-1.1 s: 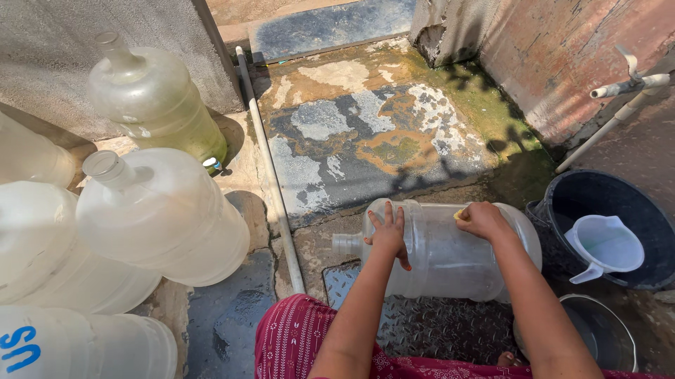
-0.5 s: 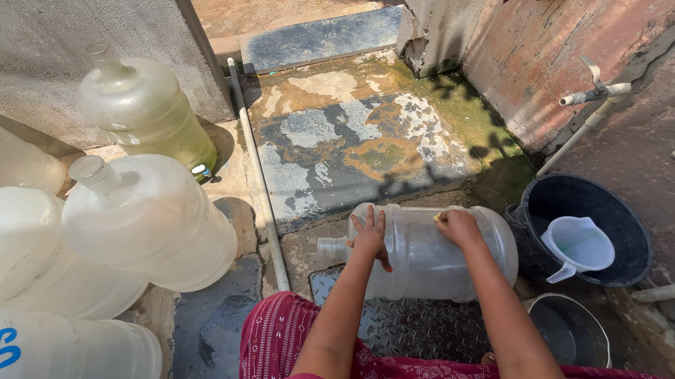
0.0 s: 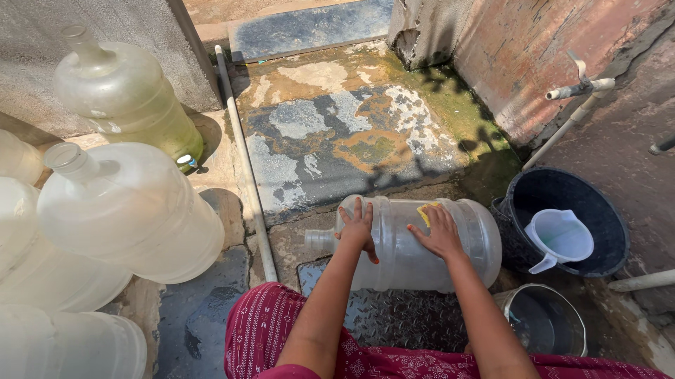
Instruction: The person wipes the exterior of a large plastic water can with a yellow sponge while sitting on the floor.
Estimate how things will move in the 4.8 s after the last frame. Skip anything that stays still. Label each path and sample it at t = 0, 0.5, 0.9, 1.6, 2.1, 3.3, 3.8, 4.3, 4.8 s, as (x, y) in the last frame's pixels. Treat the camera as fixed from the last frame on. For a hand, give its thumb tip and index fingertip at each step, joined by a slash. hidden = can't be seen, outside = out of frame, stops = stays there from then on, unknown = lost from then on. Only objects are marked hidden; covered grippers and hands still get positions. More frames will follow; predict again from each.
yellow sponge: (427, 213) (429, 210) (428, 212) (425, 212) (423, 210) (421, 212) (388, 215) (488, 221) (467, 228)
left hand: (376, 264)/(370, 204) (378, 263)/(372, 203) (378, 262)/(372, 203) (377, 262)/(370, 203) (376, 262)/(370, 203) (376, 263)/(371, 203) (375, 254)/(377, 199) (381, 260)/(375, 200) (375, 249)/(362, 194)
right hand: (413, 225)/(425, 211) (423, 220)/(426, 209) (420, 223)/(426, 208) (428, 227)/(423, 224) (428, 225)/(423, 218) (423, 221)/(427, 205) (372, 240)/(381, 213) (457, 235)/(483, 216) (446, 249)/(466, 223)

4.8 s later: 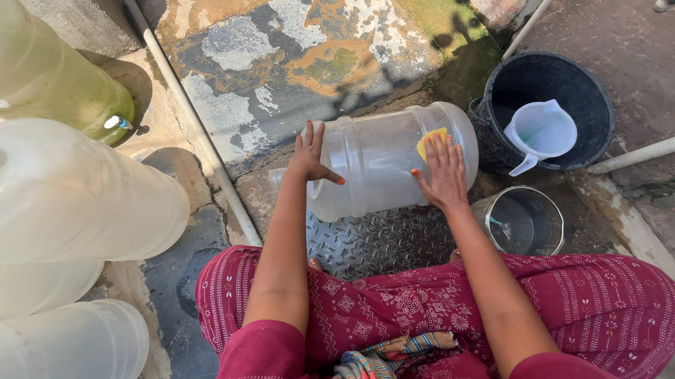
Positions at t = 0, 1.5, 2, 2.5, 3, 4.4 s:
large clear plastic water can: (385, 164) (379, 167) (380, 167) (378, 168) (380, 169) (351, 170)
yellow sponge: (432, 143) (336, 131) (320, 152) (314, 144) hidden (437, 139)
left hand: (338, 182)/(316, 125) (314, 145)/(301, 142) (301, 138)/(292, 149) (301, 145)/(298, 146) (296, 143)/(290, 155) (301, 157)/(264, 155)
right hand: (411, 170)/(432, 138) (327, 136)/(339, 121) (313, 180)/(311, 150) (311, 162)/(308, 146) (306, 160)/(304, 148) (409, 146)/(437, 134)

